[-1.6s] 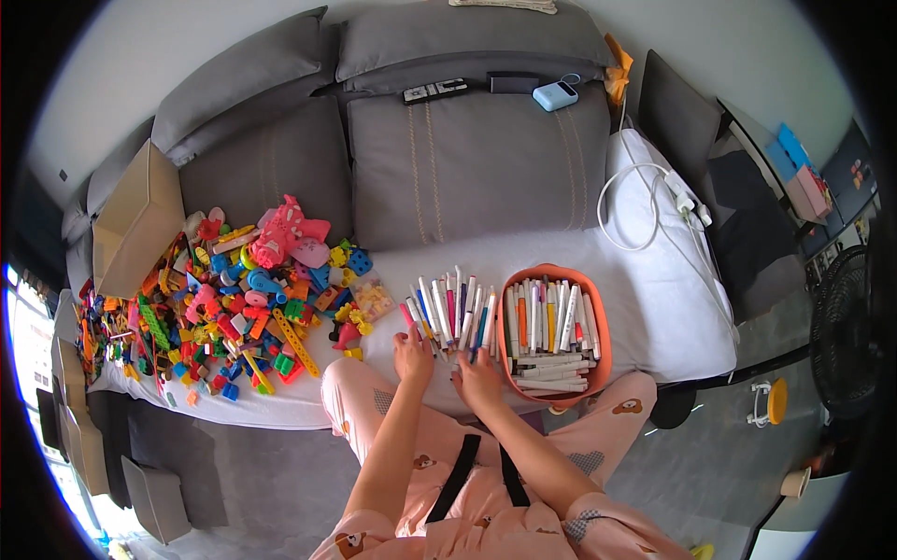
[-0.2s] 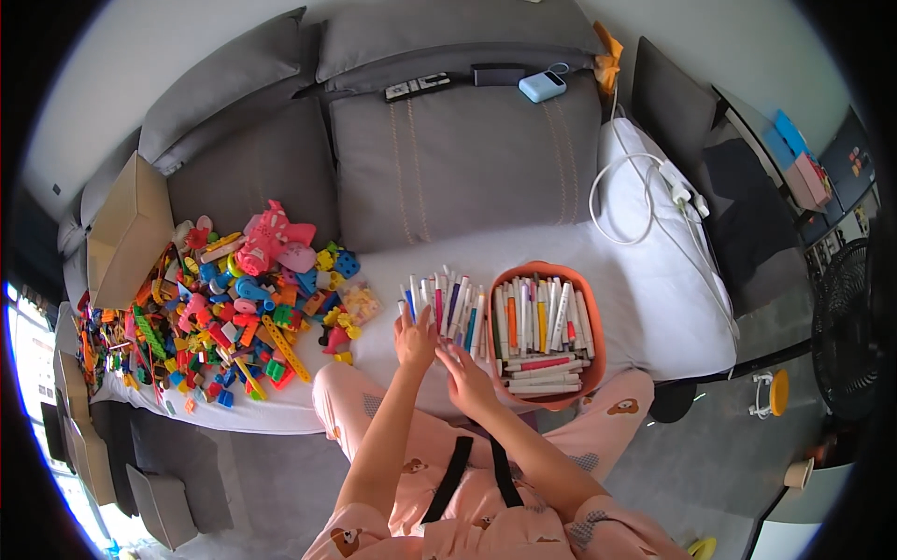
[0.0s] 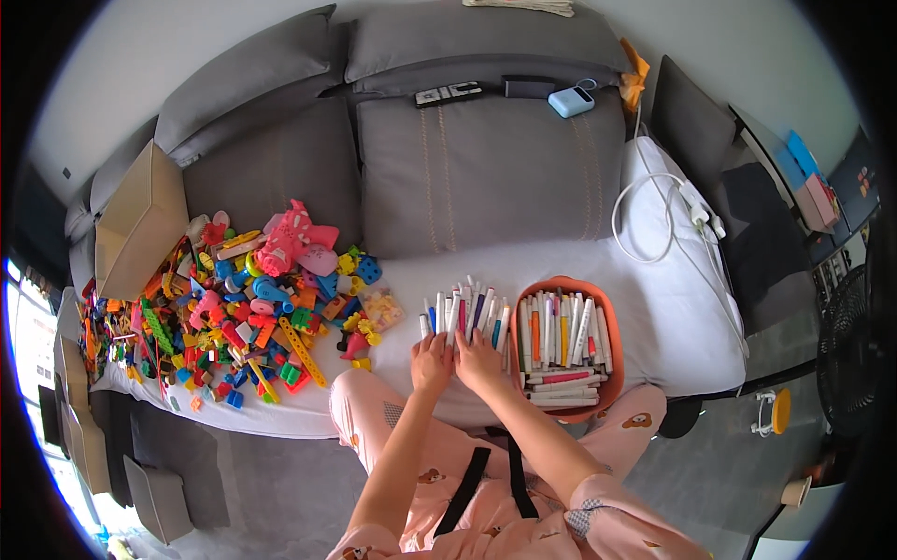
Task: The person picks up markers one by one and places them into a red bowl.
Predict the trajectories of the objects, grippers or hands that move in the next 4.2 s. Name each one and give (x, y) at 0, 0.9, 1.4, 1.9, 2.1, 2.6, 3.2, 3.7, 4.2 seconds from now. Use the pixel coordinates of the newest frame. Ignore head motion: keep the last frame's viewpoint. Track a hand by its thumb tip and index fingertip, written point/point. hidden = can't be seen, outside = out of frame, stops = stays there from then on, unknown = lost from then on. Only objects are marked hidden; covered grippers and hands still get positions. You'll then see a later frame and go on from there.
magenta marker: (461, 316) (461, 316) (461, 316) (453, 345) (489, 338) (578, 318) stops
white marker: hidden (423, 360) (418, 344) (422, 361) (422, 339) (544, 311) hidden hidden hidden
white marker: hidden hidden hidden hidden hidden (409, 342) (411, 335) (424, 327) (590, 321)
white marker: hidden hidden hidden hidden hidden (450, 324) (450, 324) (475, 327) (583, 327)
left hand: (449, 347)/(444, 334) (527, 351)/(513, 361) (431, 363)/(422, 346) (433, 365)/(415, 356) (431, 349)/(419, 346) (541, 331)/(538, 315) (415, 366)/(418, 352) (439, 355)/(438, 344) (582, 350)/(585, 337)
right hand: (459, 355)/(460, 335) (542, 359)/(541, 347) (463, 380)/(462, 359) (465, 372)/(463, 365) (488, 370)/(486, 361) (567, 349)/(567, 336) (453, 368)/(447, 353) (485, 374)/(483, 362) (598, 364)/(599, 352)

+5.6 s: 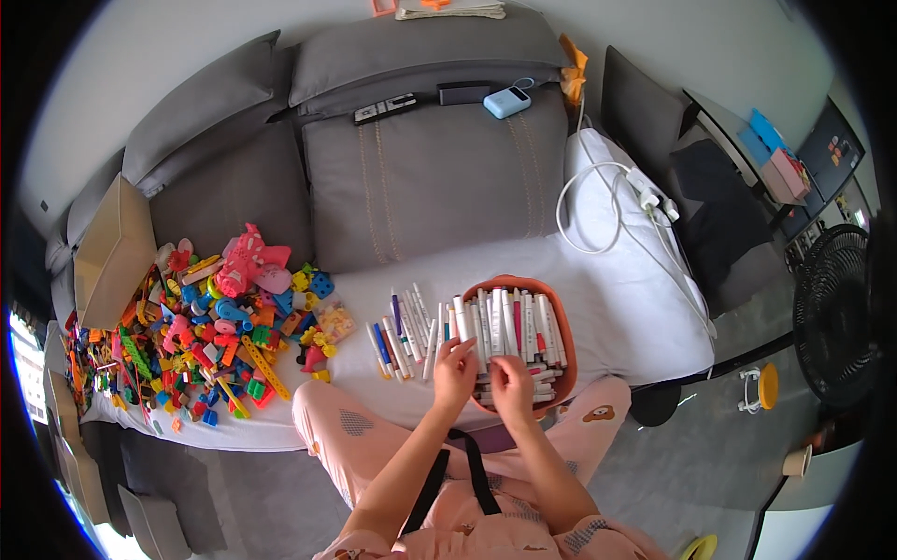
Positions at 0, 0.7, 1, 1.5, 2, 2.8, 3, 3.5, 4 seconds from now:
red bowl: (516, 347) (516, 347) (516, 347) (516, 347) (516, 347) (516, 347) (528, 320) (535, 316) (535, 316)
white marker: hidden (399, 350) (399, 350) (453, 368) (511, 390) hidden hidden hidden hidden
white marker: hidden hidden hidden (408, 337) (454, 343) hidden hidden hidden hidden
white marker with dark band: hidden hidden hidden hidden hidden (461, 326) (461, 326) (455, 336) (458, 349)
left hand: (467, 354)/(470, 340) (384, 363)/(382, 349) (398, 368)/(389, 347) (415, 363)/(403, 346) (468, 369)/(464, 355) (412, 358)/(411, 342) (412, 357)/(409, 341) (430, 354)/(422, 347) (420, 354)/(413, 358)
right hand: (495, 364)/(493, 358) (425, 369)/(422, 359) (424, 368)/(424, 359) (480, 379)/(476, 367) (511, 403)/(507, 397) (453, 375)/(445, 355) (464, 366)/(457, 346) (459, 373)/(457, 351) (468, 372)/(468, 353)

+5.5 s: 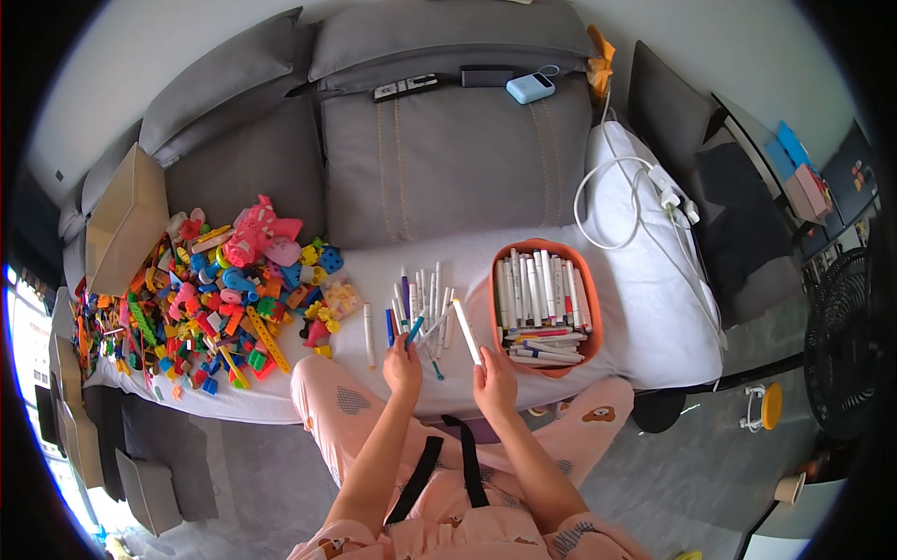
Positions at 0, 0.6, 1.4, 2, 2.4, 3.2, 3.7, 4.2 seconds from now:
teal marker: (415, 330) (535, 331) (544, 331) (544, 331) (544, 331) (544, 331) hidden hidden
white marker: (467, 330) (552, 338) (555, 339) hidden hidden hidden hidden hidden
white marker: hidden (445, 358) (452, 347) (564, 337) hidden hidden hidden hidden
white marker with green tip: (430, 360) (430, 360) (418, 353) (559, 329) hidden hidden hidden hidden
white marker: hidden (441, 316) (441, 316) (441, 316) (447, 306) (461, 294) (503, 295) hidden
white marker: hidden (450, 316) (450, 316) (450, 316) (450, 316) (490, 352) (536, 349) hidden
left hand: (410, 343)/(406, 337) (508, 335)/(510, 324) (426, 357)/(424, 345) (534, 339)/(547, 328) (445, 339)/(449, 320) (454, 325)/(450, 311) (504, 333)/(510, 324) (404, 354)/(406, 348)
right hand: (480, 367)/(484, 347) (559, 360)/(555, 349) (466, 373)/(465, 359) (563, 359)/(559, 345) (455, 363)/(451, 342) (519, 366)/(520, 353) (543, 363)/(541, 347) (485, 366)/(484, 344)

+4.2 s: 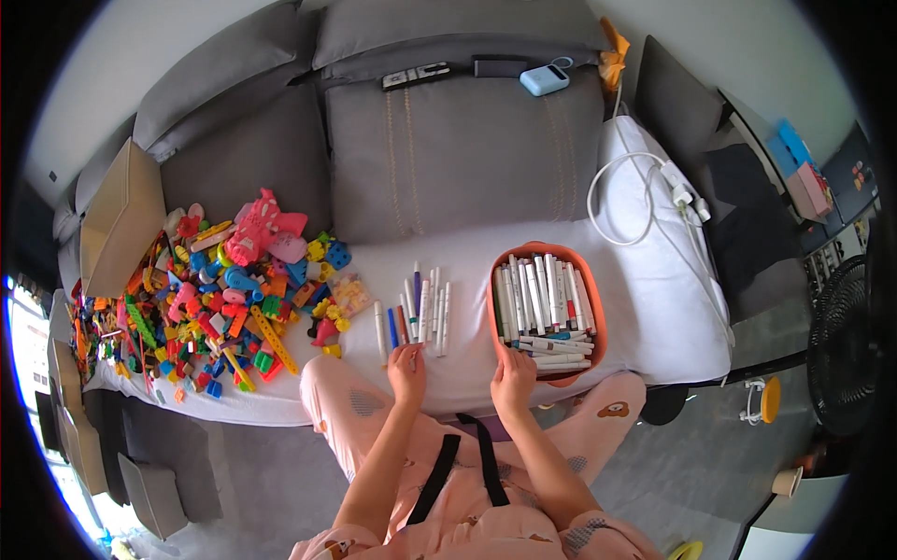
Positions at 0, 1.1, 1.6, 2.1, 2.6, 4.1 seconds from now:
white marker with orange tip: (381, 335) (467, 294) (486, 313) hidden hidden hidden
white marker: (446, 318) (500, 292) (503, 299) hidden hidden hidden
blue marker: (392, 329) (392, 329) (397, 319) (394, 335) (487, 289) (489, 295)
brown marker: (402, 326) (402, 326) (402, 326) (402, 326) (402, 326) (558, 319)
white marker: hidden hidden hidden (435, 304) (435, 304) (501, 286)
left hand: (418, 352)/(421, 346) (477, 328)/(475, 313) (420, 336)/(417, 322) (417, 356)/(409, 347) (490, 318)/(484, 306) (511, 314)/(509, 294)
right hand: (502, 364)/(501, 342) (496, 337)/(496, 326) (443, 359)/(439, 346) (442, 370)/(441, 361) (515, 330)/(517, 320) (544, 333)/(545, 327)

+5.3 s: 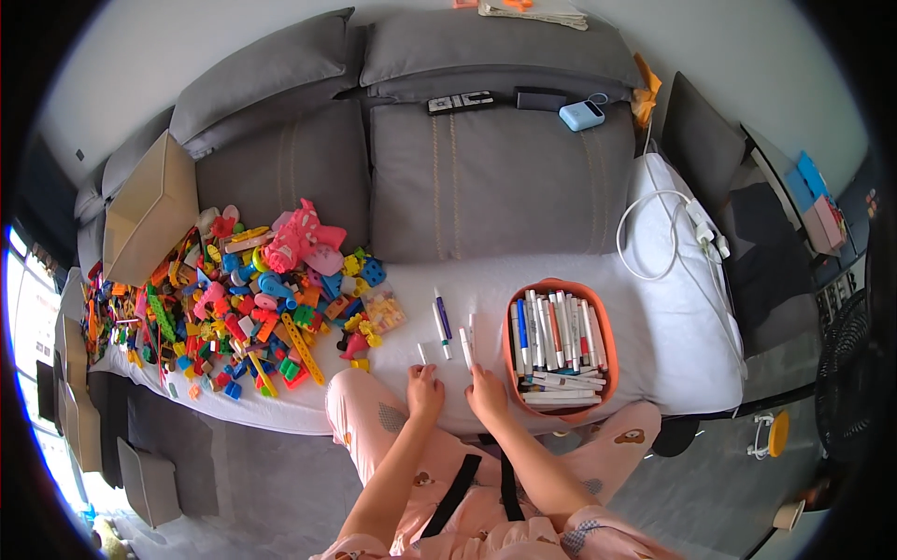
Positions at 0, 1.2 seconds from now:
left hand: (436, 378)/(435, 366) (446, 338)/(439, 318)
right hand: (473, 386)/(475, 371) (470, 367)/(466, 355)

